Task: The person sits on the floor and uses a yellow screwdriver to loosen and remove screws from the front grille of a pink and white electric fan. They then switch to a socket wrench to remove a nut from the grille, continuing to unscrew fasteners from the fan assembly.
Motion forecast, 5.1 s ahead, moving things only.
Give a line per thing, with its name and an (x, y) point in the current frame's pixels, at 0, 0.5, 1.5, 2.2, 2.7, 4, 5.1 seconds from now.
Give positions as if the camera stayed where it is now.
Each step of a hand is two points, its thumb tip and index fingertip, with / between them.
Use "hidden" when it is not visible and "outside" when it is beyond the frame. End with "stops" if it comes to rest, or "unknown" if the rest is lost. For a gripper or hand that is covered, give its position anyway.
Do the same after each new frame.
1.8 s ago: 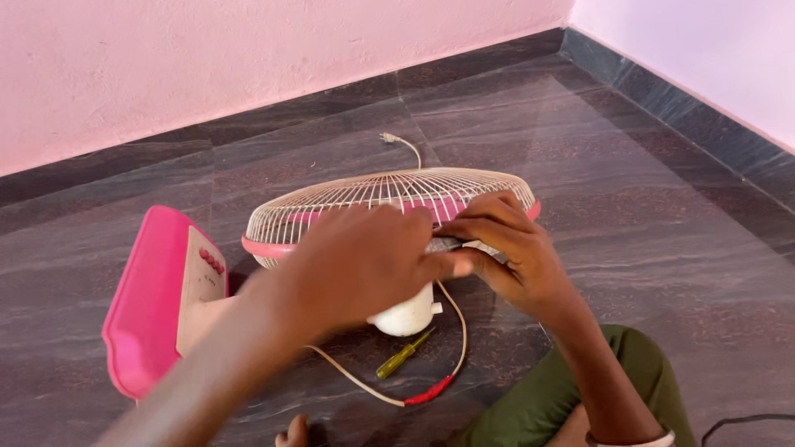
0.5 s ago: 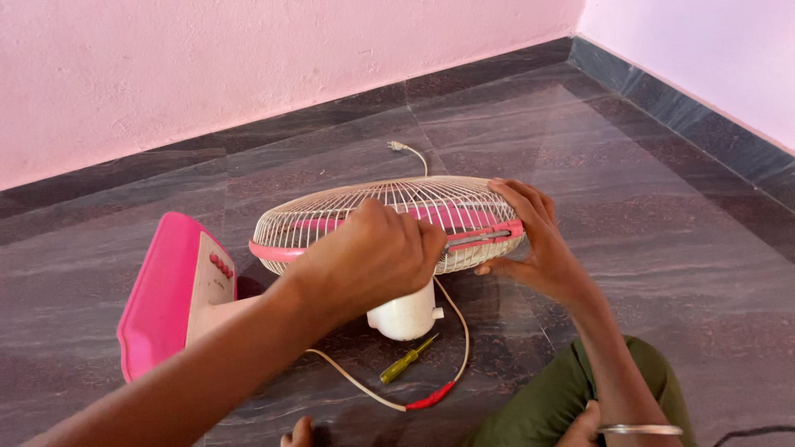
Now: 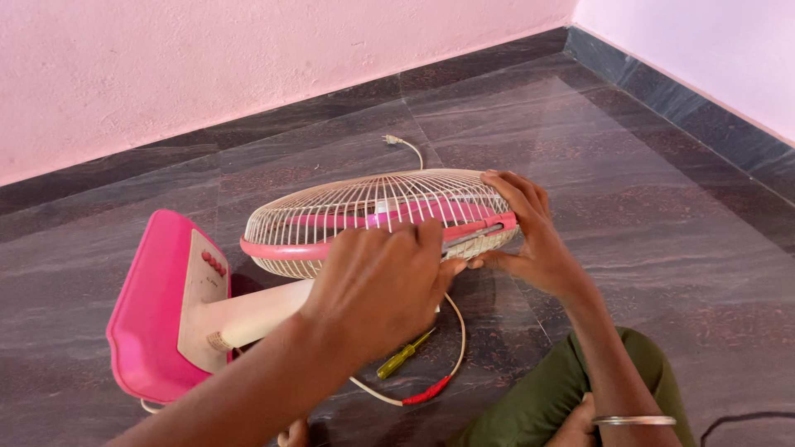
clear-handled metal screwdriver: (457, 242) (445, 238) (458, 231) (455, 231) (468, 232) (474, 228) (434, 203)
left hand: (446, 269)/(413, 261) (451, 247)/(425, 247) (410, 239)/(406, 229) (447, 240)/(418, 255) (431, 259)/(427, 251) (450, 245)/(432, 238) (454, 219)/(419, 205)
right hand: (469, 271)/(484, 179) (468, 274)/(484, 178) (465, 271)/(483, 177) (465, 270)/(484, 178) (463, 269)/(479, 179) (463, 267)/(478, 179) (455, 263)/(469, 177)

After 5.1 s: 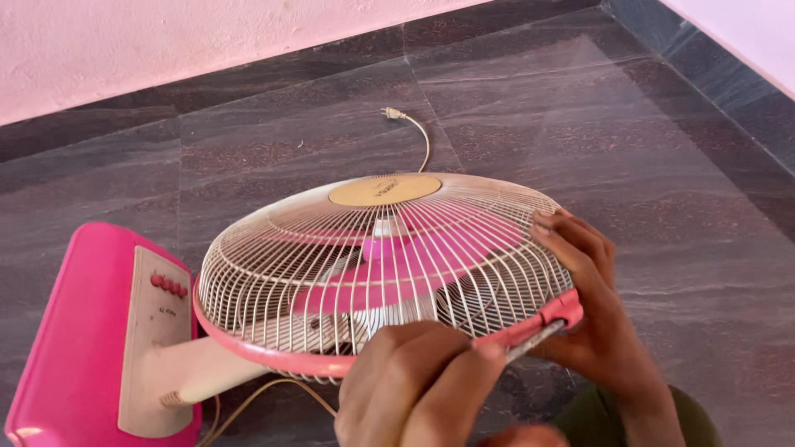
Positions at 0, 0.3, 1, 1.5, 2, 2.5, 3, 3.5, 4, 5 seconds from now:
pink and white table fan: (354, 292) (363, 298) (365, 297) (362, 295) (360, 294) (358, 278) (368, 291) (357, 286) (354, 269) (354, 269)
clear-handled metal screwdriver: (517, 350) (477, 381) (469, 390) (496, 376) (505, 389) (503, 383) outside (454, 407) (449, 413) (486, 375)
left hand: (560, 400)/(486, 345) (459, 377)/(441, 374) (429, 413)/(402, 380) (485, 426)/(440, 381) (430, 436)/(450, 389) (447, 424)/(443, 380) outside/(411, 440) (435, 424)/(434, 404) (437, 433)/(431, 408) (429, 412)/(407, 414)
right hand: (500, 351)/(534, 236) (498, 348)/(532, 239) (501, 347)/(538, 239) (503, 347)/(538, 236) (508, 355)/(544, 240) (513, 355)/(545, 237) (517, 348)/(547, 226) (519, 346)/(572, 220) (563, 335)/(573, 306) (481, 368)/(473, 351)

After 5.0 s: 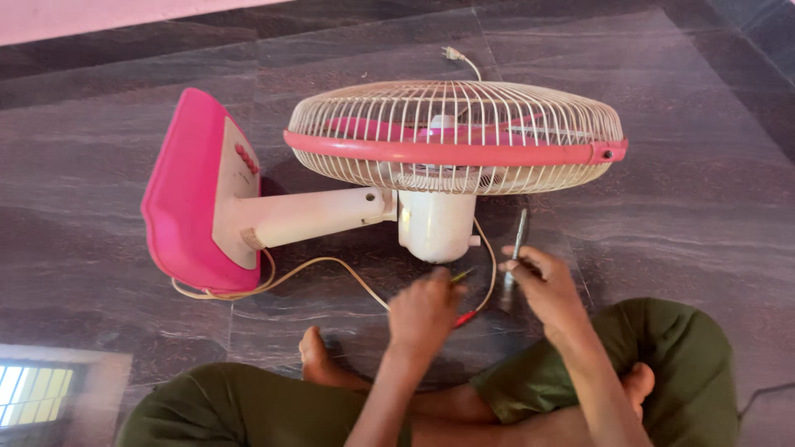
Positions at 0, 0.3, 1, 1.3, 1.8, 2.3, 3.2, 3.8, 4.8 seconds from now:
yellow screwdriver: (455, 279) (437, 287) (463, 271) (495, 264) (588, 154) (569, 154) (564, 151) (548, 164) (547, 169)
clear-handled metal screwdriver: (513, 267) (520, 284) (519, 291) (522, 306) (536, 300) stops
left hand: (462, 287)/(443, 289) (425, 297)/(411, 289) (453, 286)/(443, 271) (487, 283)/(471, 266) (550, 183)/(556, 148) (531, 181)/(547, 148) (530, 176)/(546, 140) (515, 188)/(521, 153) (535, 187)/(527, 157)
right hand: (509, 263)/(503, 252) (515, 283)/(522, 277) (513, 290)/(529, 277) (514, 292)/(536, 281) (654, 153)/(645, 131) (637, 148)/(630, 123) (631, 148)/(631, 117) (620, 165)/(620, 136) (622, 163)/(619, 134)

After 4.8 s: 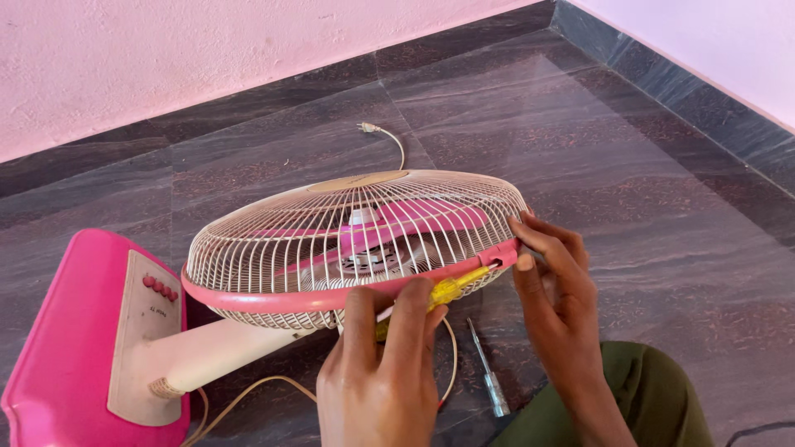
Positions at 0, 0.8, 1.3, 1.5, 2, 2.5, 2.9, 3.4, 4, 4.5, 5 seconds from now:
yellow screwdriver: (445, 291) (458, 289) (459, 292) (458, 296) (449, 289) (446, 291) (454, 287) (459, 283) (461, 289) (454, 294) (390, 276)
left hand: (437, 311)/(421, 282) (427, 327)/(437, 277) (449, 326)/(435, 290) (455, 323)/(437, 293) (429, 315)/(425, 292) (432, 321)/(420, 266) (425, 333)/(428, 278) (428, 338)/(441, 288) (428, 346)/(433, 285) (449, 324)/(420, 294) (386, 296)/(348, 280)

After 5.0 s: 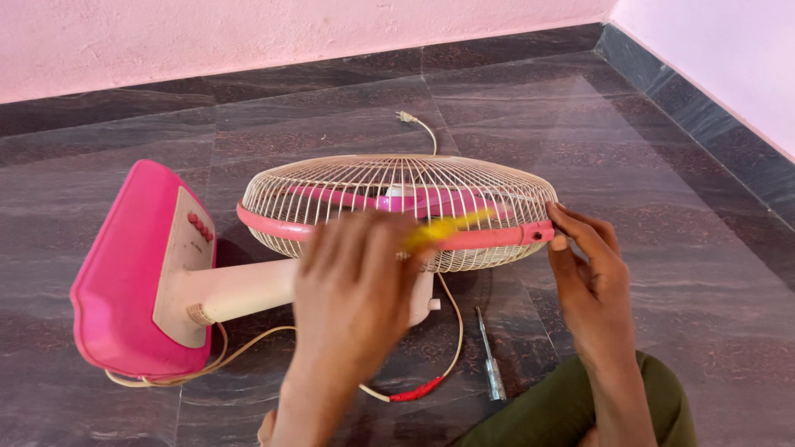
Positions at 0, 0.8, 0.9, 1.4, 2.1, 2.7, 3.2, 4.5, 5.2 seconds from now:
pink and white table fan: (373, 230) (382, 236) (385, 236) (385, 242) (388, 239) (403, 219) (396, 202) (380, 209) (376, 209)
yellow screwdriver: (440, 230) (378, 205) (377, 200) (383, 197) (388, 193) (395, 188) (463, 218) (499, 211) (499, 212)
left hand: (433, 247)/(403, 227) (375, 222)/(354, 203) (371, 220)/(352, 197) (374, 219)/(360, 198) (369, 215)/(362, 192) (385, 202)/(371, 190) (439, 237)/(432, 205) (498, 228)/(485, 199) (498, 233)/(489, 205)
right hand: (555, 238)/(550, 209) (549, 233)/(559, 195) (548, 230)/(560, 194) (548, 232)/(555, 200) (553, 229)/(562, 196) (546, 235)/(569, 195) (549, 228)/(570, 192) (538, 237)/(554, 201) (540, 236)/(555, 201)

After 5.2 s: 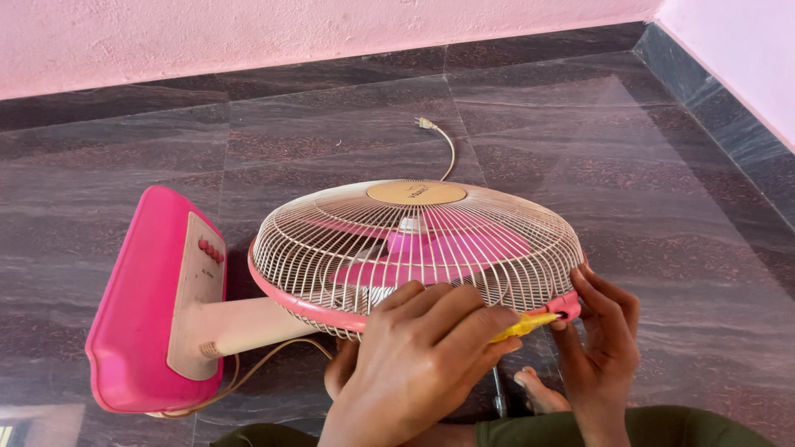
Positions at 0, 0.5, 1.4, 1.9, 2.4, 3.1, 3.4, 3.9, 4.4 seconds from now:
yellow screwdriver: (517, 325) (517, 322) (517, 323) (503, 324) (471, 326) (473, 321) (470, 321) (480, 342) (477, 346)
left hand: (514, 348)/(505, 319) (524, 343)/(484, 304) (500, 348)/(495, 314) (485, 344)/(483, 313) (451, 336)/(448, 310) (450, 322)/(453, 305) (470, 338)/(459, 302) (485, 359)/(447, 339) (478, 370)/(443, 352)
right hand: (558, 313)/(577, 277) (554, 312)/(573, 277) (556, 315)/(571, 279) (549, 319)/(573, 287) (524, 331)/(552, 303) (535, 340)/(540, 286) (535, 344)/(532, 230) (520, 345)/(522, 225) (521, 345)/(522, 224)

